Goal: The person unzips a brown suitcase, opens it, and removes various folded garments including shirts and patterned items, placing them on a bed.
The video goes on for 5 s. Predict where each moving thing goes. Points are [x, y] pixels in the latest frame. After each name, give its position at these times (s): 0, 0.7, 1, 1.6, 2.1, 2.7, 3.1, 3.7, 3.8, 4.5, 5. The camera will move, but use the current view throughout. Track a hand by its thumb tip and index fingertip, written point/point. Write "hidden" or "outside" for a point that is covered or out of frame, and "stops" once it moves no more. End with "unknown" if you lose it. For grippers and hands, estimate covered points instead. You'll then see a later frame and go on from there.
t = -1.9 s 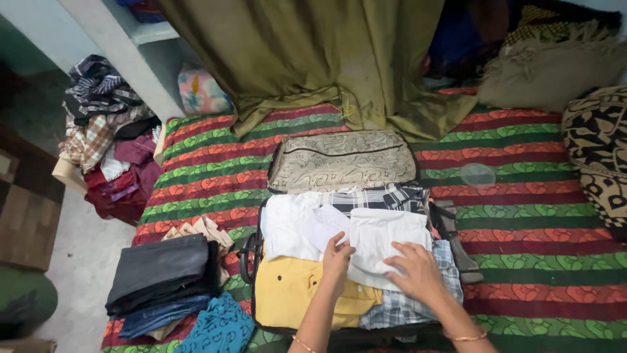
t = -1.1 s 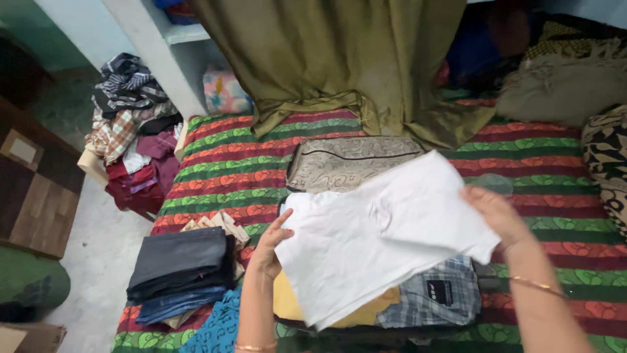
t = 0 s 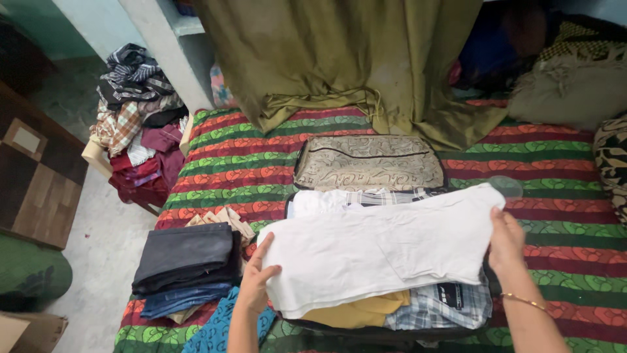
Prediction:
white folded trousers: [377, 250] [343, 266] [336, 270] [298, 281] [204, 324] [211, 337] [208, 342] [208, 342] [208, 342] [208, 342] hidden
small pale lavender cloth: [336, 199] [336, 199] [336, 199] [336, 199] [336, 199] [336, 199] [336, 199] [360, 231] [360, 227] [221, 322] [223, 332]
left hand: [281, 271]/[274, 234] [284, 276]/[275, 243] [282, 274]/[275, 248] [284, 283]/[279, 266] [194, 323]/[189, 307] [228, 350]/[211, 343] [289, 275]/[282, 262] [364, 261]/[350, 244] [358, 253]/[344, 242] [223, 320]/[224, 312] [215, 335]/[181, 347]
right hand: [495, 209]/[485, 211] [405, 249]/[417, 235] [387, 249]/[390, 235] [319, 278]/[323, 254] [229, 301]/[240, 292] [254, 340]/[253, 331] [317, 272]/[317, 266] [377, 248]/[384, 243] [366, 246]/[371, 242] [254, 296]/[253, 291] [274, 292]/[272, 292]

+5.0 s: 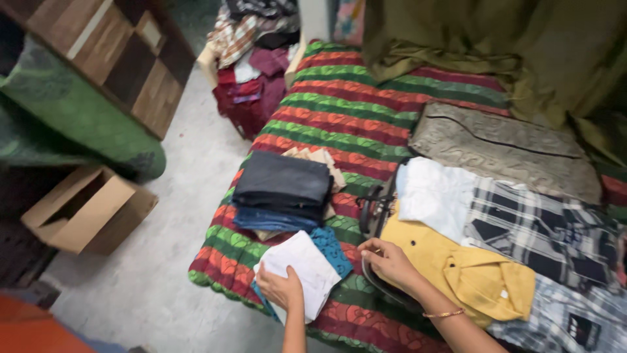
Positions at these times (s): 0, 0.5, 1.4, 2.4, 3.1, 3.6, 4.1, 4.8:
black and white plaid shirt: [537, 231] [537, 231] [536, 232] [409, 237] [299, 273] [301, 261] stops
white collared shirt: [436, 197] [436, 197] [436, 197] [436, 197] [436, 197] [436, 197] [459, 211] [468, 208]
left hand: [290, 267]/[260, 265] [429, 228]/[425, 211] [491, 216]/[483, 206] [354, 257]/[356, 239] [268, 292]/[251, 287] [335, 239]/[328, 226] [402, 215]/[395, 201] [416, 202]/[418, 177]
right hand: [363, 253]/[360, 252] [472, 246]/[466, 242] [544, 270]/[537, 268] [480, 216]/[456, 205] [347, 237]/[341, 243] [400, 240]/[394, 237] [468, 256]/[476, 243] [468, 264]/[476, 252]

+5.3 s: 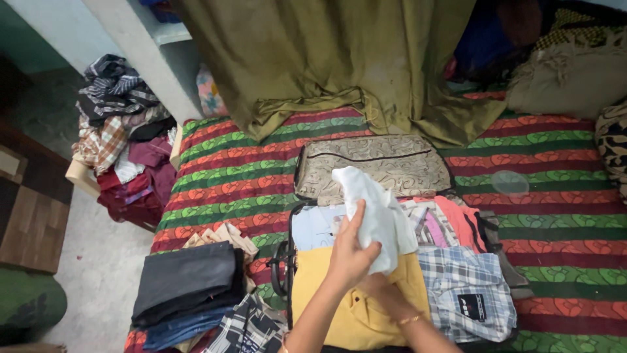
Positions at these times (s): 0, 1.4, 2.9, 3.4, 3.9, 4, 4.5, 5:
white collared shirt: [374, 218] outside outside stops
yellow shirt: [358, 304] [358, 304] [358, 304] [345, 299] [343, 297] [347, 294] [352, 292] [292, 301]
left hand: [374, 246]/[358, 200] outside [297, 301]/[293, 276] [299, 301]/[289, 278] [296, 299]/[285, 276] [297, 299]/[286, 275] [299, 305]/[299, 267] [239, 312]/[240, 269]
right hand: [351, 248]/[345, 230] [254, 302]/[249, 308] [351, 290]/[356, 269] [377, 291]/[404, 274] [381, 283]/[388, 274] [385, 273]/[387, 261] [391, 259]/[396, 248] [344, 280]/[346, 260]

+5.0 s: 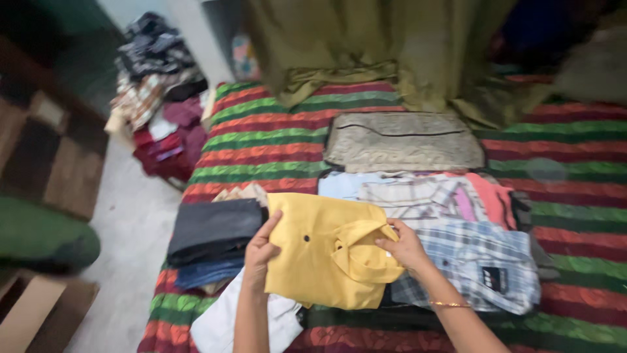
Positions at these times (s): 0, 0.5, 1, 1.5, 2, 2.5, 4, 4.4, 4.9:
yellow shirt: [328, 250] [255, 314] [265, 296] stops
blue plaid shirt: [470, 265] [470, 265] [470, 265] [470, 265] [457, 265] [464, 262] [258, 302] [256, 306] [255, 291]
left hand: [280, 253]/[282, 215] [220, 352]/[207, 330] [251, 286]/[244, 274] [395, 268]/[384, 244] [409, 277]/[386, 240] [419, 276]/[415, 237] [218, 352]/[201, 327] [225, 331]/[205, 326] [315, 263]/[311, 249]
right hand: [376, 241]/[378, 223] [287, 275]/[286, 257] [340, 251]/[336, 248] [472, 248]/[466, 244] [472, 272]/[474, 257] [462, 324]/[448, 329] [298, 252]/[285, 261] [300, 272]/[295, 269] [369, 250]/[363, 246]

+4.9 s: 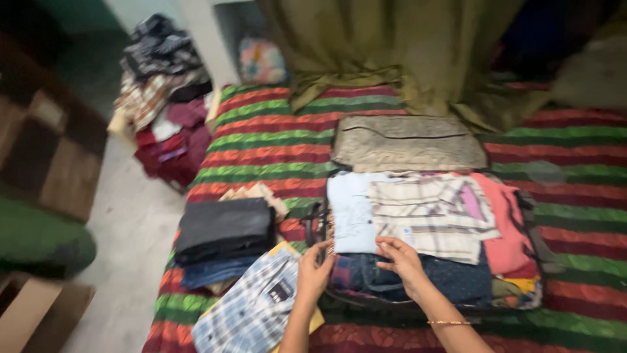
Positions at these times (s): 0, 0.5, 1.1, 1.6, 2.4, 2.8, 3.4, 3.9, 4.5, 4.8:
cream plaid shirt with pink collar lining: [429, 216] [426, 211] [433, 211] [431, 212] [436, 210] [358, 226] [260, 311] stops
light blue shirt: [352, 211] [352, 211] [352, 211] [352, 211] [352, 211] [352, 211] [352, 211] [352, 211] [352, 211] [367, 214]
left hand: [332, 257]/[327, 243] [385, 230]/[375, 211] [383, 228]/[371, 199] [387, 226]/[379, 200] [384, 230]/[378, 200] [310, 258]/[296, 222] outside/[218, 336] [260, 282]/[242, 270] [363, 253]/[344, 251] [364, 253]/[353, 249]
right hand: [384, 244]/[377, 241] [446, 230]/[443, 223] [448, 237]/[444, 229] [419, 265]/[406, 263] [477, 210]/[452, 198] [416, 196]/[392, 191] [298, 264]/[295, 262] [323, 257]/[318, 255] [407, 239]/[400, 237] [411, 244]/[404, 241]

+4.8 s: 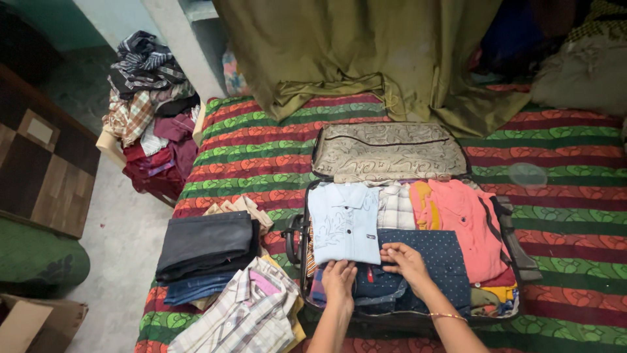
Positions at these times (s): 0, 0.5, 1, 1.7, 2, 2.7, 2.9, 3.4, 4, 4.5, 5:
light blue shirt: [345, 223] [346, 220] [356, 228] [312, 244] [245, 297] [239, 325] [248, 310] stops
navy dotted shirt: [416, 267] [416, 267] [416, 267] [416, 267] [416, 267] [416, 267] [416, 267] [416, 267] [403, 268] [402, 267] [402, 260]
left hand: [344, 262]/[335, 257] [354, 246]/[344, 244] [359, 262]/[350, 251] [269, 288]/[267, 268] [209, 351]/[203, 329] [212, 319]/[191, 314] [260, 279]/[246, 268] [372, 265]/[369, 251] [421, 285]/[422, 273] outside/[491, 347] [403, 263]/[415, 263]
right hand: [390, 251]/[384, 248] [391, 253]/[385, 250] [375, 241]/[361, 242] [378, 203]/[340, 206] [304, 231]/[273, 253] [298, 247]/[292, 254] [338, 233]/[326, 239] [459, 242]/[453, 241] [448, 272]/[463, 260] [438, 252]/[442, 238] [438, 237]/[432, 224]

